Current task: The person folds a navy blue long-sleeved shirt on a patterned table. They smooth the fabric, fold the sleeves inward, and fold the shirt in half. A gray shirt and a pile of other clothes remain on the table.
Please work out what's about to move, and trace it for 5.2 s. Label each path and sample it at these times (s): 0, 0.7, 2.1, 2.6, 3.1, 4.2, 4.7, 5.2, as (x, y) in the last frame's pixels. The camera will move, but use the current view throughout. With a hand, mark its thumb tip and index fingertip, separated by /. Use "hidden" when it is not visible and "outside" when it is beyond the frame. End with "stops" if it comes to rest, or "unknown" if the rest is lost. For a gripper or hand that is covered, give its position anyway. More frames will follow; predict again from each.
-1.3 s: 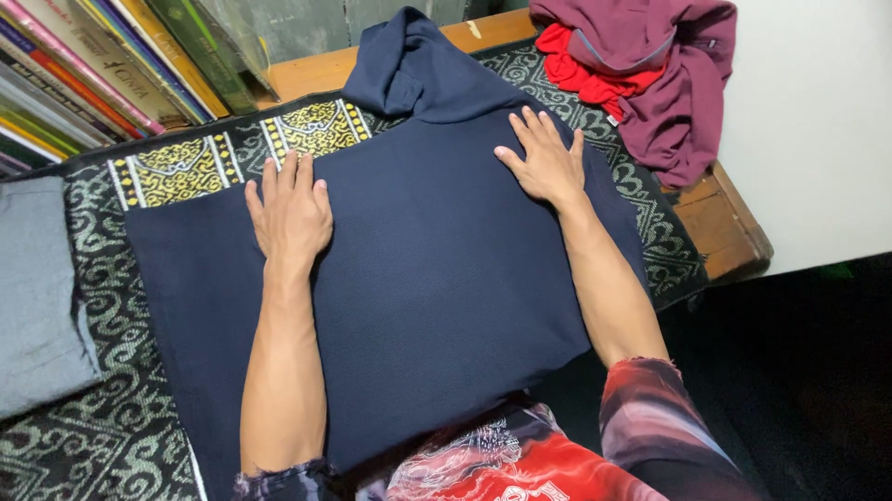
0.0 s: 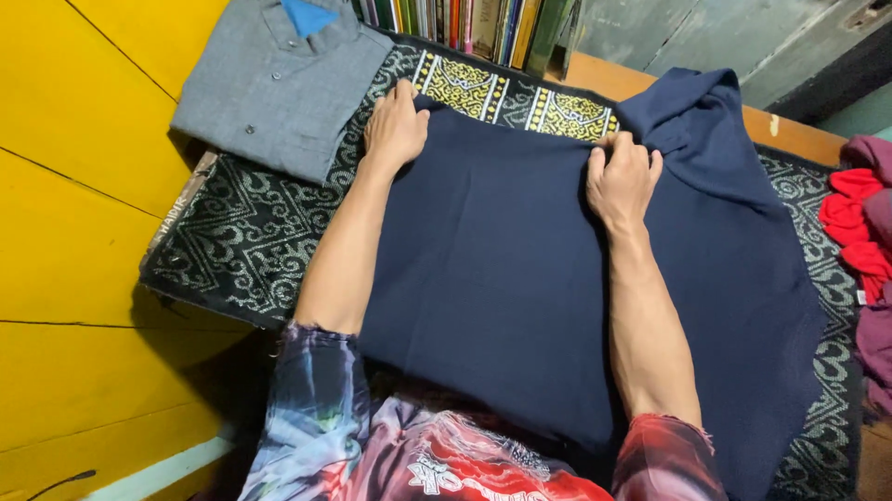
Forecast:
right hand: (598, 151)/(605, 145) (634, 131)/(635, 123) (823, 203)/(833, 201) (815, 190)/(833, 191) (760, 191)/(793, 170) (503, 189)/(513, 156) (476, 182)/(485, 152) (479, 181)/(489, 152)

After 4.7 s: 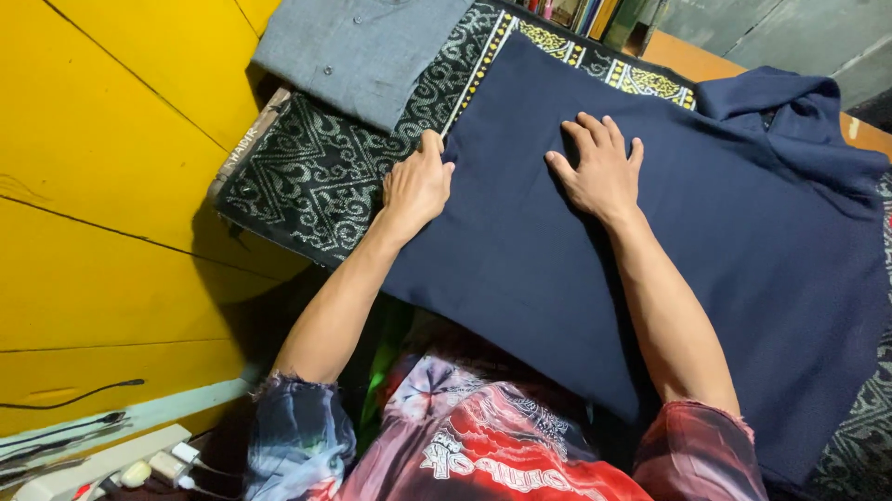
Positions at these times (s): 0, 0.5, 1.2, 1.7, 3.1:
navy blue long-sleeved shirt: (634, 250) (643, 247) (631, 255) (632, 269) (636, 274)
left hand: (449, 166)/(438, 154) (467, 165)/(454, 132) (599, 123)/(585, 85) (674, 161)/(671, 122) (567, 88)/(567, 78)
right hand: (553, 156)/(565, 127) (556, 156)/(569, 127) (679, 178)/(701, 151) (787, 219)/(805, 197) outside

